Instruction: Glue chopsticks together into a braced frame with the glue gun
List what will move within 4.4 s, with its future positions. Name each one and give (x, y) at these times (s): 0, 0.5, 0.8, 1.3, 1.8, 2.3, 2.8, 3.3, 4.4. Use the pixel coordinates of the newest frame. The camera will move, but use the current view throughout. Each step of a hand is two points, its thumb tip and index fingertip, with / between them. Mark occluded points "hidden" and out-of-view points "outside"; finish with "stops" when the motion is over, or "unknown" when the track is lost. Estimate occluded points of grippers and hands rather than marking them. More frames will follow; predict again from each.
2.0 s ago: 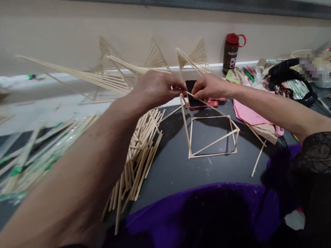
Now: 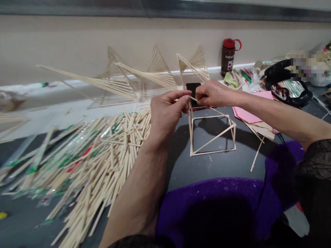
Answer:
left hand: (190, 97)/(193, 94) (189, 95)/(193, 97) (193, 99)/(194, 96) (192, 99)/(195, 94) (193, 99)/(195, 94) (193, 98)/(196, 95) (194, 97)/(199, 95) stops
right hand: (201, 103)/(200, 107) (202, 103)/(201, 108) (202, 102)/(200, 106) (203, 101)/(202, 106) (209, 101)/(206, 105) (230, 118)/(231, 116) (232, 117)/(232, 116) (228, 116)/(230, 114) (228, 114)/(229, 114)

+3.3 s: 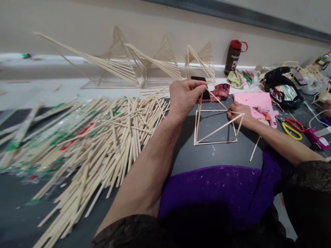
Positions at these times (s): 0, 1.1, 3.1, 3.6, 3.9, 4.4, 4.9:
pink hot glue gun: (268, 114) (268, 114) (302, 87) (249, 74) (241, 81) (235, 85) (233, 84)
left hand: (203, 87)/(207, 86) (204, 87)/(208, 87) (202, 88)/(204, 86) (207, 88)/(208, 88) (209, 90)/(207, 88) (208, 93)/(205, 89) (207, 93)/(204, 89)
right hand: (229, 112)/(230, 111) (229, 110)/(229, 111) (291, 104)/(292, 102) (245, 93)/(242, 84) (238, 99)/(237, 92) (232, 102)/(230, 95) (231, 100)/(231, 98)

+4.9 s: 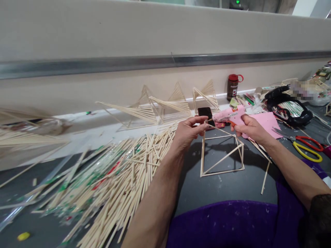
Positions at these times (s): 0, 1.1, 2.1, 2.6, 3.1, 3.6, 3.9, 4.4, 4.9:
pink hot glue gun: (232, 115) (232, 116) (237, 111) (264, 111) (274, 132) stops
right hand: (232, 129)/(233, 125) (231, 129)/(231, 126) (237, 123)/(236, 119) (266, 114)/(260, 114) (274, 133)/(281, 138) (218, 127)/(215, 129) (210, 128)/(208, 130) stops

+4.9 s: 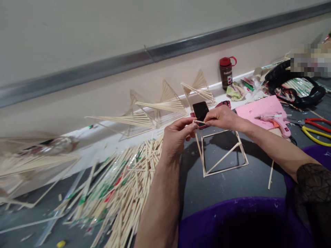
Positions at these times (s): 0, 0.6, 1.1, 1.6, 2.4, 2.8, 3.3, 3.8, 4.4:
right hand: (206, 124)/(203, 127) (205, 123)/(204, 127) (205, 123)/(204, 127) (205, 123)/(203, 126) (205, 123)/(204, 127) (207, 122)/(206, 126) (231, 115)/(230, 119) (253, 132)/(250, 133) (245, 135)/(244, 137)

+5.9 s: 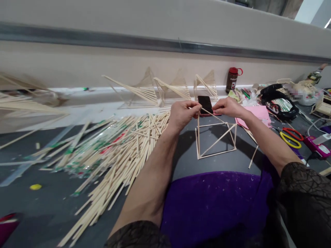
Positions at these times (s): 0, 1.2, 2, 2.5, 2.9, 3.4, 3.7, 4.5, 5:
left hand: (201, 107)/(202, 110) (198, 108)/(199, 109) (199, 109)/(198, 110) (198, 110)/(197, 109) (199, 109)/(196, 107) (199, 110)/(198, 108) (198, 109)/(198, 109) (199, 109)/(199, 107) (199, 109)/(200, 110)

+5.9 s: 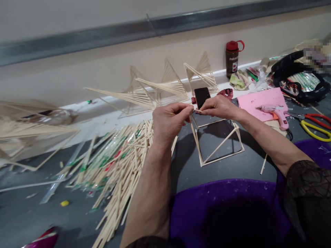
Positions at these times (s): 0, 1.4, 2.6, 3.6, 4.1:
single wooden chopstick: (212, 115) (212, 114) (212, 112) (212, 108) (211, 106)
left hand: (191, 108)/(194, 109) (190, 108)/(193, 108) (191, 106)/(193, 102) (197, 126)/(202, 123) (198, 126)/(203, 121)
right hand: (200, 113)/(198, 116) (200, 113)/(199, 115) (239, 99)/(239, 105) (249, 145)/(249, 142) (248, 143)/(249, 142)

